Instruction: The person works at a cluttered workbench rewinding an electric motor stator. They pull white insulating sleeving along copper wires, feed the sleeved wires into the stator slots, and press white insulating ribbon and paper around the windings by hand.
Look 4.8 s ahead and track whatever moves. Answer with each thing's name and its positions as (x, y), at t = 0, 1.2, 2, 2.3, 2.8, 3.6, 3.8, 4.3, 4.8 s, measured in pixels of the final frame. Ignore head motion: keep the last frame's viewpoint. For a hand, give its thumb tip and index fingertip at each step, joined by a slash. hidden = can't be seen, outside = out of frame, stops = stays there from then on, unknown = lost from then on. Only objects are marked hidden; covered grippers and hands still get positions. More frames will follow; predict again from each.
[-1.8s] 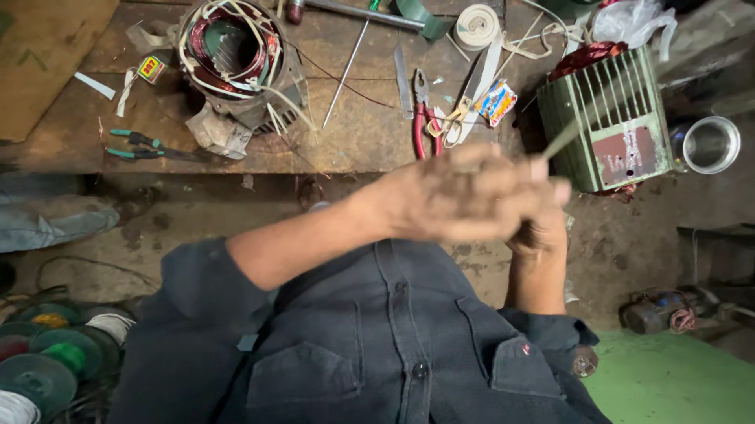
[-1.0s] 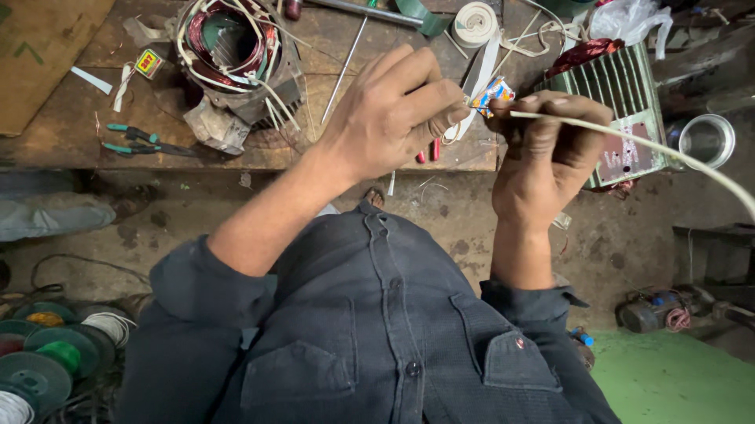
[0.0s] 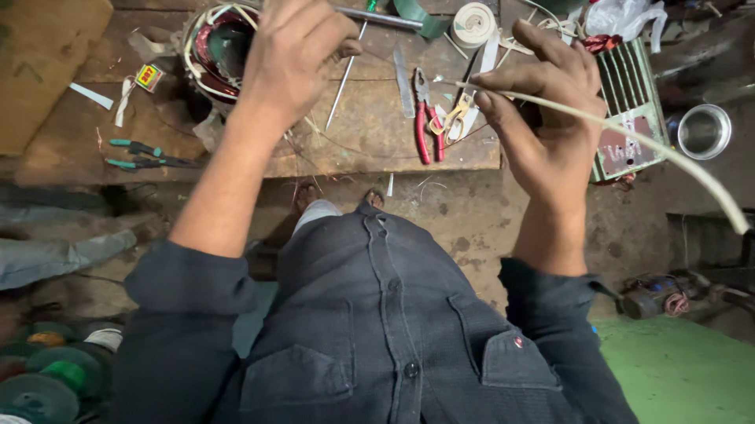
motor stator with copper windings: (226, 57) (245, 66) (255, 73) (259, 77) (258, 97) stops
white insulating sleeve: (637, 135) (386, 35) hidden hidden hidden hidden hidden hidden hidden
thin copper lead wire: (413, 68) hidden (456, 139) (397, 138) (318, 137) (315, 63) (311, 78) hidden hidden
left hand: (347, 45)/(350, 36) (280, 19)/(280, 4) unknown
right hand: (477, 98)/(486, 84) (547, 47)/(523, 51) (576, 120)/(558, 109) (362, 146)/(365, 134) (330, 119)/(323, 111) (346, 63)/(339, 57) (336, 75)/(329, 70) (301, 79)/(285, 75) (294, 91)/(280, 86)

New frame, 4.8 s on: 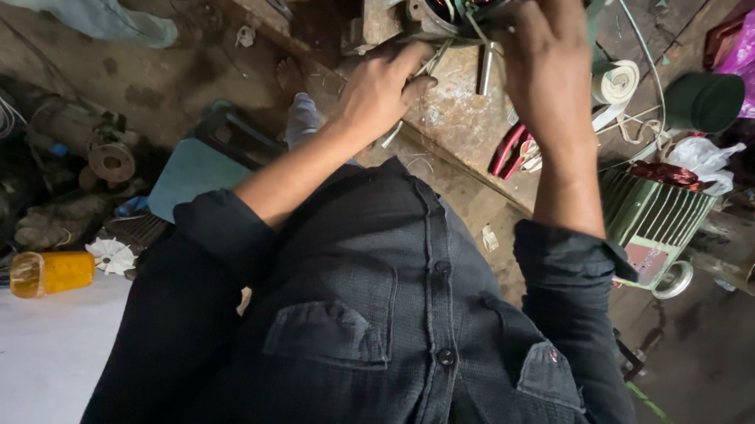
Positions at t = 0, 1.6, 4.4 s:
motor stator with copper windings: (448, 14) (448, 14) (495, 21)
left hand: (433, 81)/(424, 49) (434, 191)/(429, 181) (531, 40)/(531, 26)
right hand: (505, 42)/(501, 26) outside (602, 226)/(594, 212)

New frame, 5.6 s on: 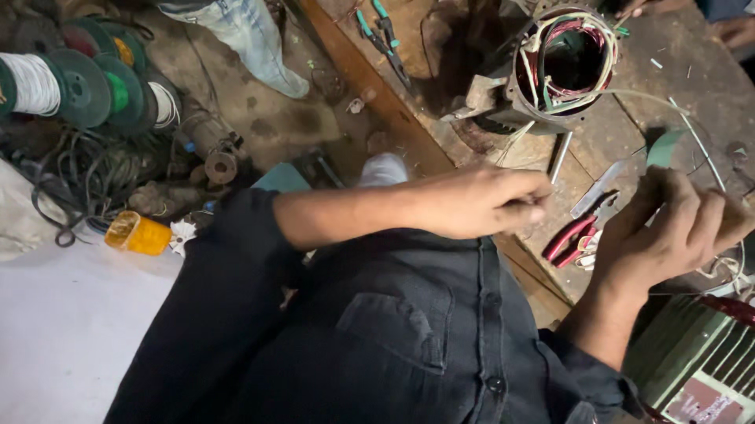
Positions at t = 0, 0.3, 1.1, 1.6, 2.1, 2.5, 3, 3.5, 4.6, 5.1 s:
thin copper lead wire: hidden hidden (582, 171) (573, 177) (578, 160) (543, 183) (536, 186) (533, 181) (497, 208) (461, 232)
left hand: (553, 207)/(552, 198) (523, 154)/(541, 137) (509, 184)/(501, 172) (529, 167)/(511, 178) (534, 160)/(515, 176) (528, 163)/(524, 169) (519, 164)/(524, 164) (515, 168)/(510, 181) unknown
right hand: (655, 191)/(659, 185) (623, 188)/(627, 183) (604, 202)/(599, 179) (576, 203)/(579, 192) (590, 182)/(586, 168) (599, 137)/(585, 125) (589, 136)/(576, 123) (583, 140)/(576, 127) (513, 236)/(501, 238) (478, 271)/(464, 269)

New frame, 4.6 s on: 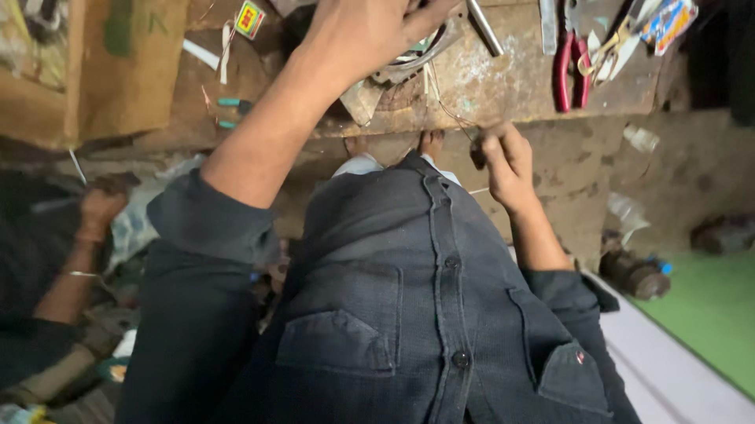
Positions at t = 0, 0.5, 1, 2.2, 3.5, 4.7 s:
motor stator with copper windings: hidden hidden hidden (401, 43) (400, 10) (427, 25)
white insulating sleeve: (431, 80) (431, 80) (431, 80) (443, 97) (523, 3) (523, 3)
thin copper lead wire: (458, 118) (455, 163) (460, 167) hidden (505, 121) hidden
right hand: (490, 138)/(484, 147) (495, 189)/(483, 195) (494, 194)/(486, 200) (428, 117)/(462, 85) (542, 144)/(540, 134) (436, 64)/(437, 38)

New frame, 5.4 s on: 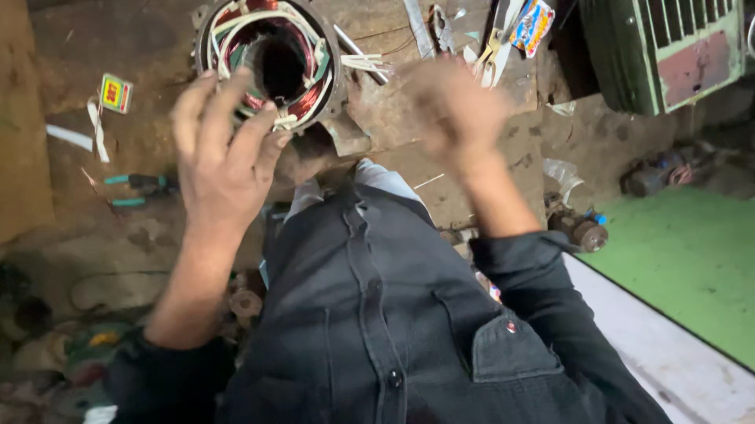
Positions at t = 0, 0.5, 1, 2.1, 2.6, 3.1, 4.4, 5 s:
roll of white ribbon: hidden hidden outside hidden hidden (523, 178) (492, 48) (490, 39)
length of white ribbon: hidden hidden hidden hidden hidden (227, 304) (433, 130) (454, 122)
brass-handled scissors: (491, 49) (491, 49) (491, 49) (491, 49) (491, 49) (491, 49) (552, 68) (541, 108)
left hand: (280, 130)/(265, 115) (276, 209)/(266, 199) (456, 191)/(425, 127) unknown

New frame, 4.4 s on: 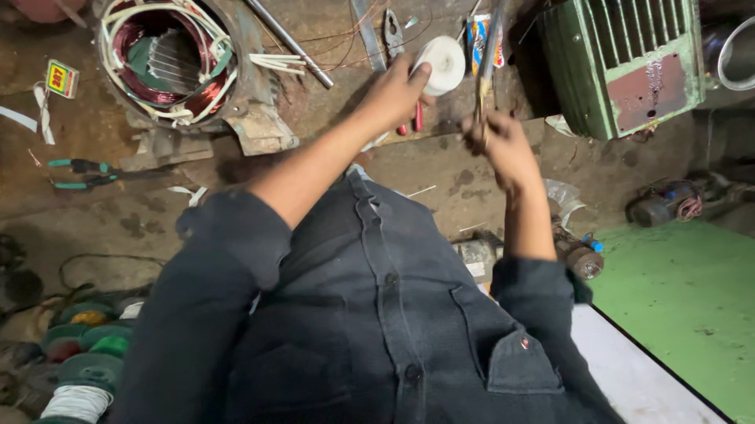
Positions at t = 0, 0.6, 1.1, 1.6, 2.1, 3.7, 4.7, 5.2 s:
length of white ribbon: (375, 141) (388, 135) (188, 206) (158, 231) (95, 226) (112, 261) (211, 204) (196, 206)
brass-handled scissors: (485, 88) (465, 127) (463, 123) (470, 91) (443, 75) (240, 225) hidden hidden
left hand: (432, 61)/(424, 59) (463, 51)/(452, 63) (461, 69)/(468, 49) (304, 165)/(316, 133) (114, 219)/(110, 205) (93, 319)/(79, 323) (209, 191)/(202, 188) unknown
right hand: (460, 114)/(460, 118) (510, 141)/(450, 171) (515, 145)/(466, 175) (460, 109)/(490, 111) (445, 104)/(448, 96) (180, 211)/(169, 200) unknown

